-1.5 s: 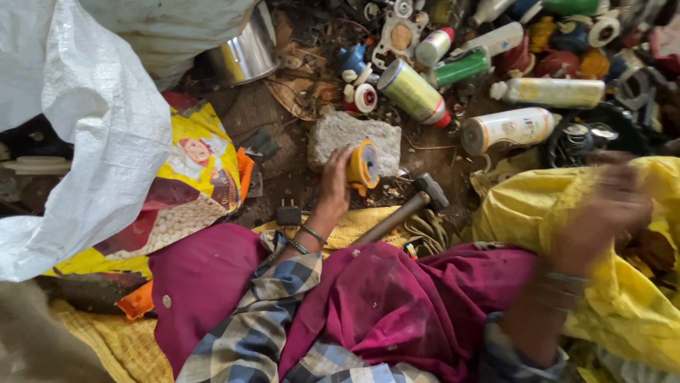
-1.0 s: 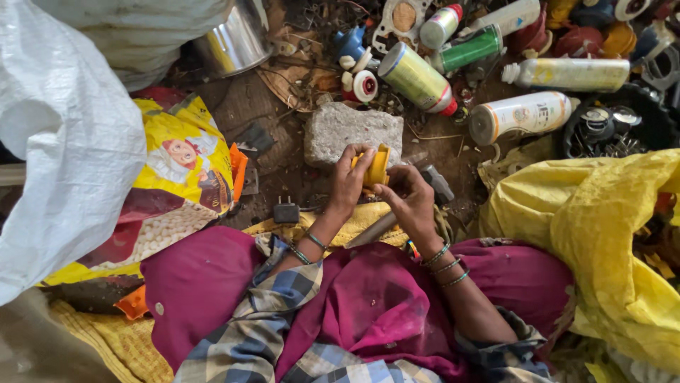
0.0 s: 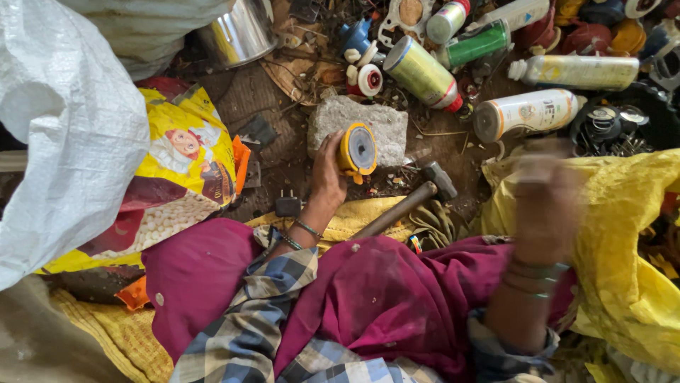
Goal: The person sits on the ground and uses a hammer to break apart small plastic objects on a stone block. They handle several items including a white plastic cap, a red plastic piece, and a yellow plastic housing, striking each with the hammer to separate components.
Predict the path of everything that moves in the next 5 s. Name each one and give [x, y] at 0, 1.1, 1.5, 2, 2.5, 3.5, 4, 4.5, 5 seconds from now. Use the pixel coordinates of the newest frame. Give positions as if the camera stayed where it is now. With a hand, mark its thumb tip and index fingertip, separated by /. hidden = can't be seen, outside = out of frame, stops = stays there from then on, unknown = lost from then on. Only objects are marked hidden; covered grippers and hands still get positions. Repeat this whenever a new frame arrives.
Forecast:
yellow plastic housing: [356, 150] [381, 163] [381, 161] [377, 159] [378, 156] [380, 157] [384, 159] [395, 170] [374, 153]
dark grey rubber disc: [362, 148] [392, 160] [393, 158] [388, 153] [387, 152] [382, 154] [388, 154] [402, 171] [377, 151]
left hand: [335, 136]/[344, 130] [370, 146]/[377, 153] [373, 147]/[380, 149] [377, 149]/[374, 147] [383, 162]/[375, 144] [377, 159]/[371, 145] [380, 160]/[376, 148] [395, 178]/[392, 156] [368, 152]/[368, 145]
right hand: [567, 164]/[552, 160] [406, 171]/[403, 168] [402, 173]/[400, 162] [400, 177]/[397, 165] [394, 179]/[395, 168] [435, 159]/[429, 154] [404, 169]/[403, 164] [469, 150]/[460, 153] [543, 157]/[541, 149]

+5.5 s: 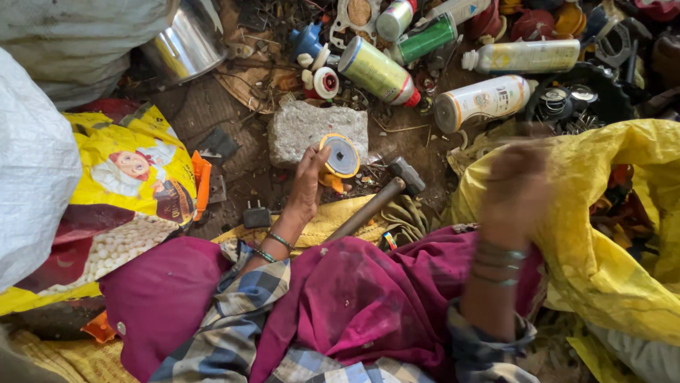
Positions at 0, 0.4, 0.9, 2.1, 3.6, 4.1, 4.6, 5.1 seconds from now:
yellow plastic housing: [338, 157] [346, 159] [347, 161] [354, 172] [353, 172] [349, 171] [344, 166] [326, 140]
dark grey rubber disc: [340, 155] [355, 156] [359, 159] [367, 168] [377, 162] [377, 165] [385, 155] [394, 143]
left hand: [326, 147]/[333, 148] [334, 151]/[341, 152] [339, 151]/[345, 153] [334, 152]/[356, 164] [344, 152]/[348, 159] [337, 149]/[342, 154] [325, 145]/[330, 151] [302, 135]/[313, 131]
right hand: [553, 148]/[540, 136] [353, 185]/[355, 164] [355, 184]/[355, 170] [375, 162]/[376, 152] [364, 172]/[375, 173] [374, 162]/[374, 177] [343, 203]/[350, 208] [395, 164]/[405, 152]

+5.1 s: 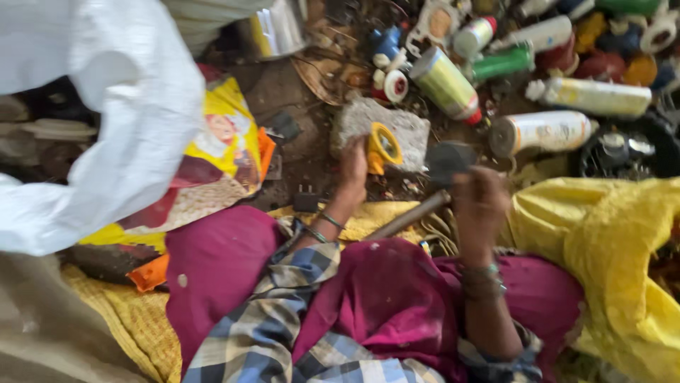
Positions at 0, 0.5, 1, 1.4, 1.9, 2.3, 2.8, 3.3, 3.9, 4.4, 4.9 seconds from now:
yellow plastic housing: [382, 147] [390, 142] [390, 139] [399, 150] [413, 159] [418, 159] [395, 165] [369, 165] [369, 171] [374, 157] [383, 150]
dark grey rubber disc: [449, 163] [281, 146] outside stops
left hand: [361, 138]/[371, 136] [377, 131]/[379, 134] [363, 127]/[379, 126] [374, 134]/[392, 133] [406, 158]/[408, 135] [423, 179]/[407, 133] [405, 188]/[391, 144] [373, 184]/[365, 139] [371, 186]/[364, 145] [378, 174]/[371, 133] [386, 167]/[375, 120]

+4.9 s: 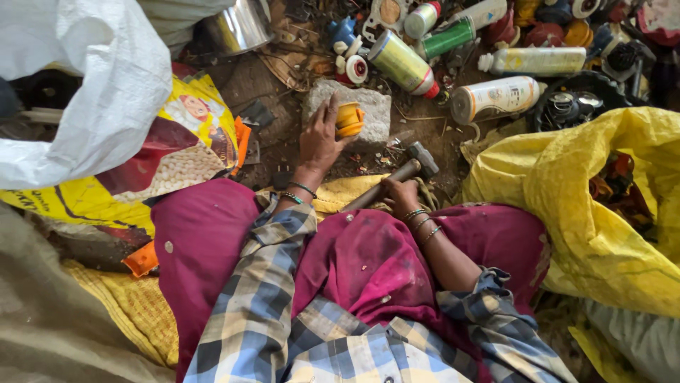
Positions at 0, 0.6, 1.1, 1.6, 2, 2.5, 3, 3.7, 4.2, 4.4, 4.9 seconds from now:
yellow plastic housing: [348, 119] [349, 126] [347, 124] [346, 123] [347, 122] [346, 123] [345, 118] [335, 117] [333, 123] [333, 118] [334, 116]
hammer with wooden handle: [401, 177] [421, 182] [417, 152] [384, 150] [415, 134] [432, 135] [405, 132] [394, 129] [371, 137] [379, 138] [382, 140]
left hand: [355, 136]/[336, 91] [347, 143]/[332, 112] [346, 142]/[333, 109] [340, 134]/[332, 109] [346, 141]/[332, 110] [346, 139]/[331, 110] [345, 137]/[328, 103] [340, 136]/[324, 101] [340, 135]/[320, 100] [336, 134]/[317, 104] [335, 134]/[327, 93]
right hand: [385, 179]/[388, 184] [415, 160]/[416, 163] [393, 158]/[406, 141] [373, 164]/[388, 141] [387, 151]/[412, 129] [404, 148]/[432, 131] [389, 154]/[408, 134] [383, 154]/[402, 133] [365, 157]/[376, 137] stops

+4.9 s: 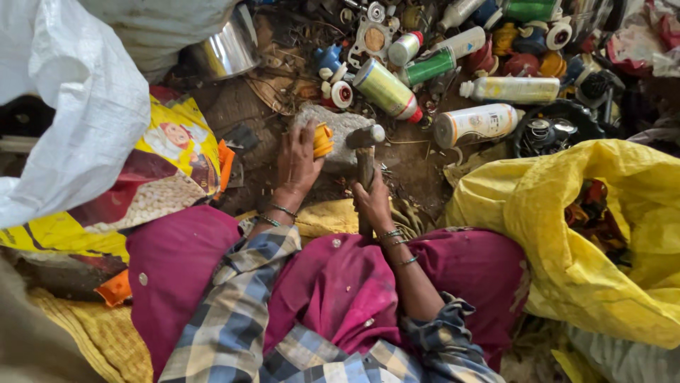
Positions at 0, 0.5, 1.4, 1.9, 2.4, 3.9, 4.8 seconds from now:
yellow plastic housing: [321, 140] [307, 137] [312, 144] [314, 142] [313, 148] [321, 139] [316, 146]
left hand: [322, 157]/[314, 118] [314, 150]/[298, 109] [309, 132]/[306, 124] [305, 134]/[305, 128] [300, 133]/[302, 126] [307, 131]/[309, 117] [293, 146]/[300, 131]
right hand: [354, 182]/[367, 162] [355, 185]/[365, 165] [354, 180]/[367, 164] [358, 178]/[376, 162] [351, 180]/[363, 163] [354, 188]/[364, 178] [353, 187]/[362, 176]

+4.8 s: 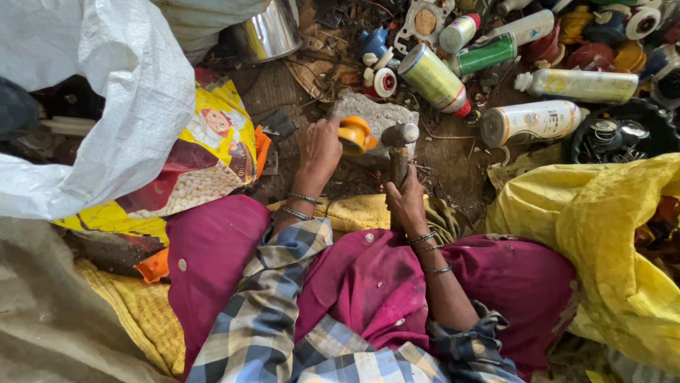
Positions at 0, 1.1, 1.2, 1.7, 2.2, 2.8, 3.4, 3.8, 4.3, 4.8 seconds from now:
yellow plastic housing: [354, 136] [327, 134] [332, 134] [337, 139] stops
hammer with wooden handle: [399, 168] [402, 167] [401, 166] [394, 166] [411, 157] [440, 158] [447, 159] [379, 158] [540, 182] [476, 153]
left hand: [330, 135]/[338, 120] [308, 148]/[308, 144] [317, 153]/[315, 148] [325, 152]/[327, 154] [327, 151]/[329, 153] [328, 149]/[330, 151] [332, 150]/[332, 153] [331, 147]/[333, 149] stops
right hand: [388, 182]/[399, 171] [389, 182]/[400, 171] [389, 181]/[399, 172] [378, 177]/[392, 159] [385, 169]/[397, 158] [406, 168]/[423, 155] [418, 165]/[435, 153] [375, 176]/[387, 156] [446, 160]/[473, 143] [440, 154]/[462, 139]

